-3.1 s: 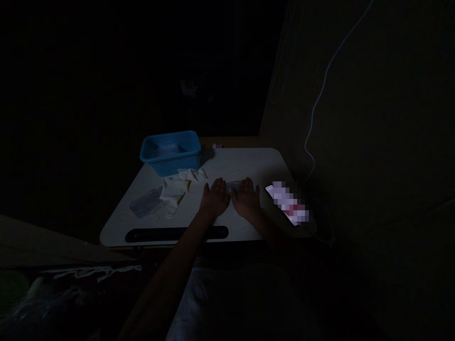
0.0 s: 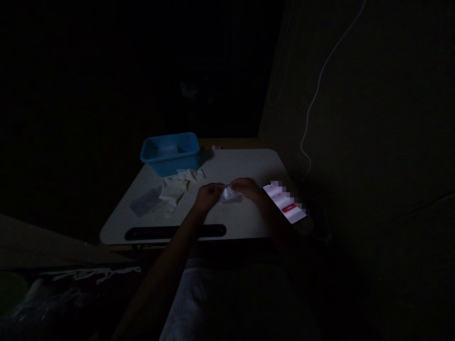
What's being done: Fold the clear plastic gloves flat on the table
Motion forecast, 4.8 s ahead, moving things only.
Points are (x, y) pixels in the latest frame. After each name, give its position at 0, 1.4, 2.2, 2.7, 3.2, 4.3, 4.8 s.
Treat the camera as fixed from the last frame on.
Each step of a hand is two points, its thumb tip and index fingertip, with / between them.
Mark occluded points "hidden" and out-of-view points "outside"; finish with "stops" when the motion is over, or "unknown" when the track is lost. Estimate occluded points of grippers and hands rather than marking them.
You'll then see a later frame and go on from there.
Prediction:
right hand: (231, 187)/(229, 186) (228, 186)/(227, 187) (235, 181)/(232, 178) (238, 181)/(234, 176) (230, 187)/(226, 186) (230, 184)/(229, 186) unknown

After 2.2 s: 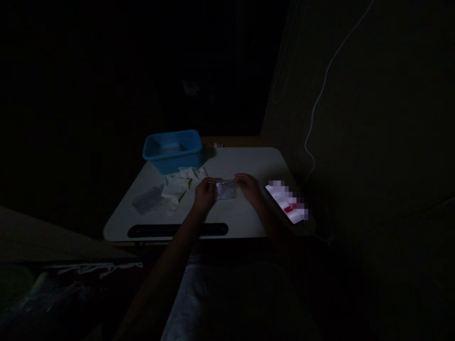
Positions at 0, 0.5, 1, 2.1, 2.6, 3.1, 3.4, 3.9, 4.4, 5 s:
clear plastic glove: (226, 190) (229, 188) (230, 191) (232, 194) (234, 191) (233, 190) (233, 191) (234, 197) stops
left hand: (215, 181)/(216, 183) (221, 188)/(220, 180) (223, 189)/(224, 186) (223, 190)/(225, 191) (223, 190)/(222, 194) (222, 192)/(223, 193) (222, 185)/(223, 183) (224, 192)/(226, 192) stops
right hand: (237, 180)/(234, 176) (240, 180)/(236, 175) (232, 186)/(228, 185) (232, 183)/(231, 184) unknown

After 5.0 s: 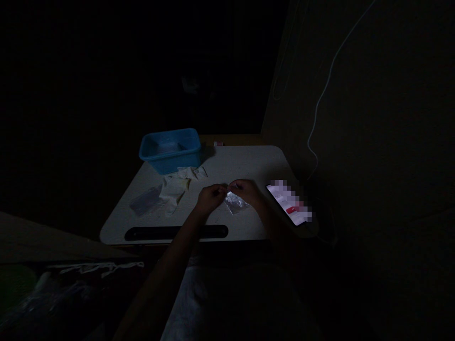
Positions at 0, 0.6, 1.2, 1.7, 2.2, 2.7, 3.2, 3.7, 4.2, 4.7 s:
clear plastic glove: (235, 200) (236, 201) (233, 197) (229, 195) (224, 196) (224, 201) (225, 198) (227, 201) (229, 198) (231, 195)
right hand: (228, 188)/(227, 189) (228, 188)/(227, 190) (234, 183)/(233, 186) (236, 181)/(234, 184) (234, 185)/(233, 189) (229, 189)/(228, 192) (229, 189)/(228, 191) (228, 189)/(227, 191) (233, 186)/(232, 188) (237, 183)/(237, 185)

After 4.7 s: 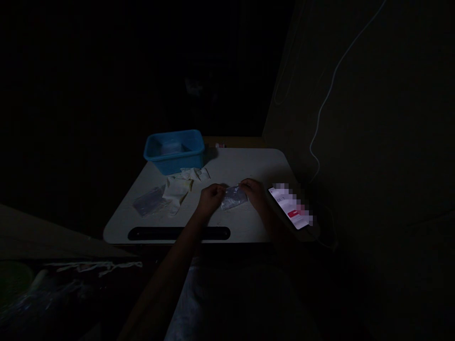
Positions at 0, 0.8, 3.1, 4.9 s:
clear plastic glove: (233, 197) (234, 197) (230, 189) (232, 184)

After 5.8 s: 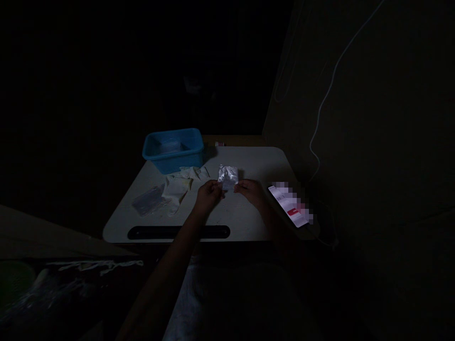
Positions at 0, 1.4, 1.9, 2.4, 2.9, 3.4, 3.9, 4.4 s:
clear plastic glove: (228, 179) (228, 183) (229, 184) (230, 185) (229, 185) stops

